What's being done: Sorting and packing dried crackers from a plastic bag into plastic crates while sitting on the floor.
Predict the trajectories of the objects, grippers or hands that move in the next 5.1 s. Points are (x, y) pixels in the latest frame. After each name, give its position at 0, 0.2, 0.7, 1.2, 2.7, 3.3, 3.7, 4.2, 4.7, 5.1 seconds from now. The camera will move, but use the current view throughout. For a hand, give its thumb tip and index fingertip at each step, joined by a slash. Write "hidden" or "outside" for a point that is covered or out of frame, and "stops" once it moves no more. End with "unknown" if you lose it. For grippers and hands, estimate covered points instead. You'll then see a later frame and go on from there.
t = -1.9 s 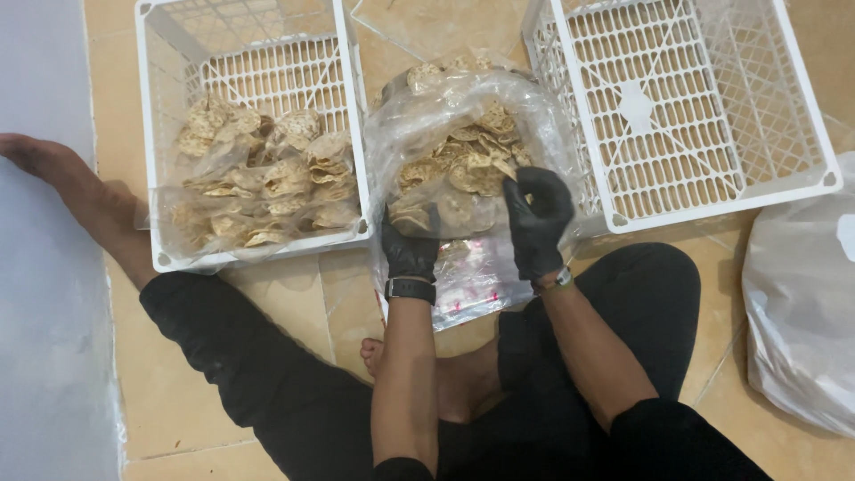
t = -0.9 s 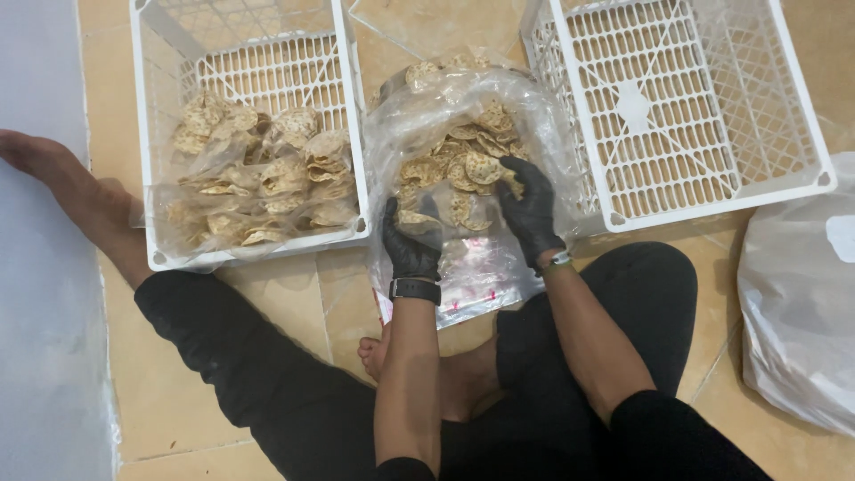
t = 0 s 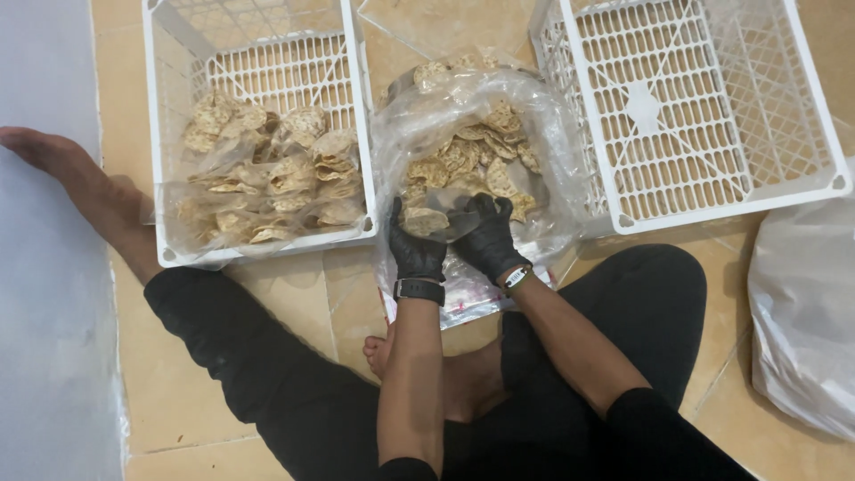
right hand: (447, 238)/(450, 216) (474, 208)/(475, 198) (449, 218)/(457, 206) (447, 232)/(454, 225) (455, 215)/(459, 213) (473, 195)/(488, 175) (506, 175)/(512, 176) (465, 207)/(460, 207) (446, 230)/(448, 216) (452, 237)/(461, 225)

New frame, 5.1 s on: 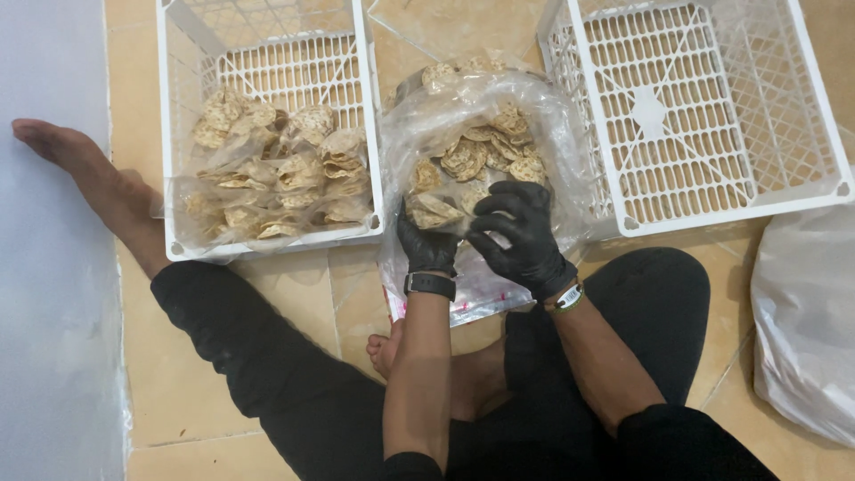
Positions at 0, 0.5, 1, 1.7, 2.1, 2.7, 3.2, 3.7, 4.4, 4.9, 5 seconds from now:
small clear bag packed with crackers: (438, 211) (454, 219) (457, 218) (489, 208) (493, 216) (491, 216) (490, 220) (483, 221) (476, 218) (469, 184) (448, 161)
left hand: (403, 194)/(424, 186) (416, 193)/(445, 189) (434, 201)/(454, 199) (452, 195)/(430, 191) (488, 207)/(482, 196) (487, 211)/(480, 208) (491, 210)/(477, 201) (477, 205)/(470, 203) (447, 193)/(453, 194) (320, 160)/(314, 137) (286, 151)/(280, 121)
right hand: (463, 237)/(472, 225) (448, 251)/(455, 185) (451, 240)/(450, 222) (506, 181)/(508, 173) (493, 194)/(497, 181) (495, 189)/(489, 185) (484, 200)/(483, 192) (483, 206)/(480, 201) (451, 243)/(459, 198) (454, 187)/(463, 154) (427, 167)/(435, 138)

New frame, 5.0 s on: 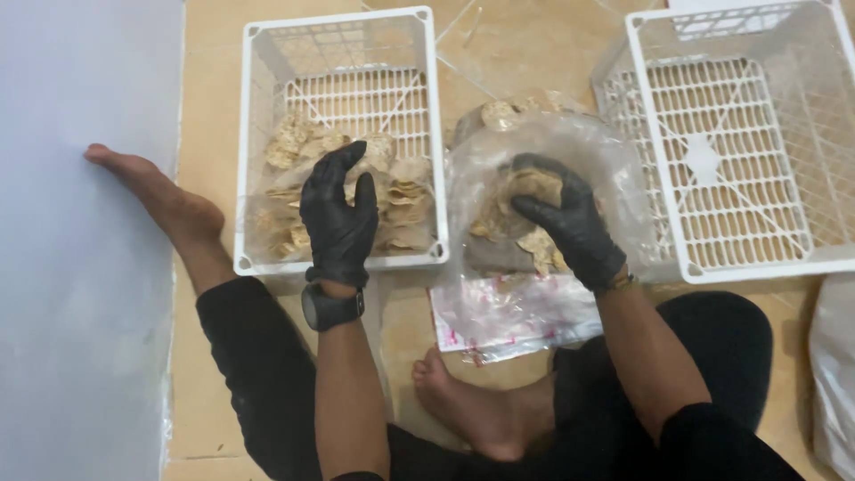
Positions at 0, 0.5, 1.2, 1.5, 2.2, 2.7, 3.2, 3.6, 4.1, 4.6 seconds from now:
small clear bag packed with crackers: (524, 198) (405, 101) (403, 142) stops
left hand: (367, 176)/(366, 147) (356, 179)/(367, 166) (368, 175)/(375, 159) (387, 181)/(377, 156) (568, 302)/(552, 290) (584, 299)/(551, 263) (524, 279)/(530, 257) (540, 281)/(533, 259) (539, 291)/(533, 260) (519, 296)/(534, 261)
right hand: (504, 202)/(513, 174) (408, 82)/(410, 54) (408, 161)/(396, 153) (416, 157)/(410, 146) (540, 290)/(539, 283) (579, 294)/(567, 291) (534, 283)/(535, 275) (527, 288)/(535, 283) (525, 296)/(537, 291) (534, 284)/(539, 281)

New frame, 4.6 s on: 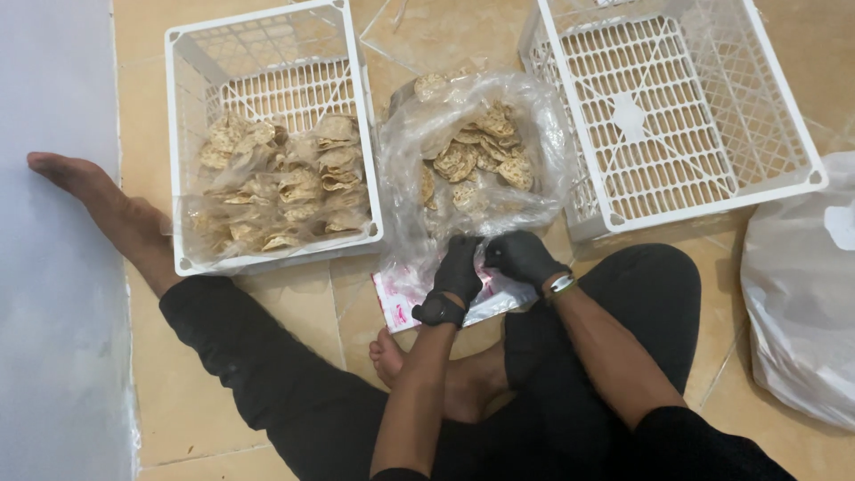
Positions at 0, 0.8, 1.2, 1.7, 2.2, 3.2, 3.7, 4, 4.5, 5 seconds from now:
small clear plastic pouch: (489, 265) (517, 205) (483, 207) (478, 199) (501, 203) (489, 212) (483, 211) (483, 213) (489, 214) (492, 210)
left hand: (474, 274)/(485, 237) (502, 287)/(490, 265) (446, 188)/(457, 179) (445, 180)/(448, 182) (472, 182)/(464, 180) (490, 196)/(478, 195) (482, 200)/(475, 195) (484, 202)/(479, 197) (484, 202)/(480, 198) (489, 209)/(485, 211)
right hand: (485, 259)/(490, 256) (549, 173)/(544, 178) (521, 192)/(520, 194) (528, 182)/(530, 181) (485, 230)/(481, 215) (500, 213)/(504, 188) (493, 207)/(497, 191) (485, 215)/(487, 205) (508, 211)/(487, 193) (504, 200)/(500, 184)

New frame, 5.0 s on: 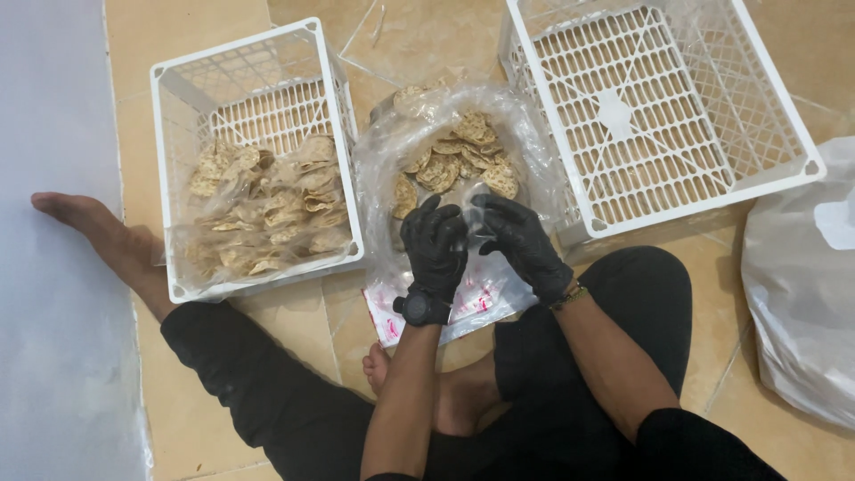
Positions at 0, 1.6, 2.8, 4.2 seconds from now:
small clear plastic pouch: (473, 222) (499, 229) (456, 242) (431, 229)
left hand: (469, 221)/(464, 223) (485, 223)/(479, 220) (428, 201)/(446, 210) (398, 203)/(414, 205)
right hand: (484, 211)/(481, 194) (485, 214)/(485, 195) (422, 291)/(423, 231) (440, 180)/(454, 161)

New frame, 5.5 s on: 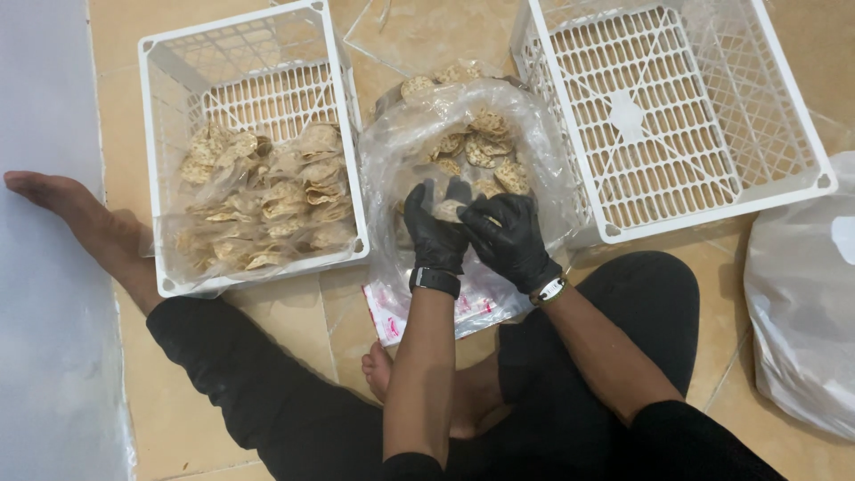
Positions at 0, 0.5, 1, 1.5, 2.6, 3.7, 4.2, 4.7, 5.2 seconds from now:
small clear plastic pouch: (446, 204) (452, 203) (449, 204) (448, 204) (440, 202) (431, 199) (432, 198) stops
round speckled cracker: (452, 211) (459, 206) (456, 207) (455, 206) (450, 204) (435, 199) (436, 198) (439, 190) (438, 183)
round speckled cracker: hidden hidden hidden (486, 197) (469, 224) (436, 203) (438, 201) (440, 194) (441, 187)
pale speckled cracker: hidden hidden hidden hidden hidden (510, 166) (483, 210) (465, 207) (467, 204)
left hand: (427, 181)/(437, 179) (423, 192)/(439, 179) (418, 200)/(436, 181) (413, 199)/(429, 183) (409, 197)/(427, 183) (403, 199)/(417, 180) (406, 199)/(417, 181) (408, 192)/(426, 177) (422, 199)/(433, 182)
right hand: (463, 223)/(460, 214) (475, 212)/(475, 183) (482, 218)/(477, 194) (492, 196)/(497, 170) (484, 210)/(486, 199) (500, 196)/(505, 166) (494, 213)/(489, 200) (484, 202)/(482, 212) (491, 202)/(486, 207)

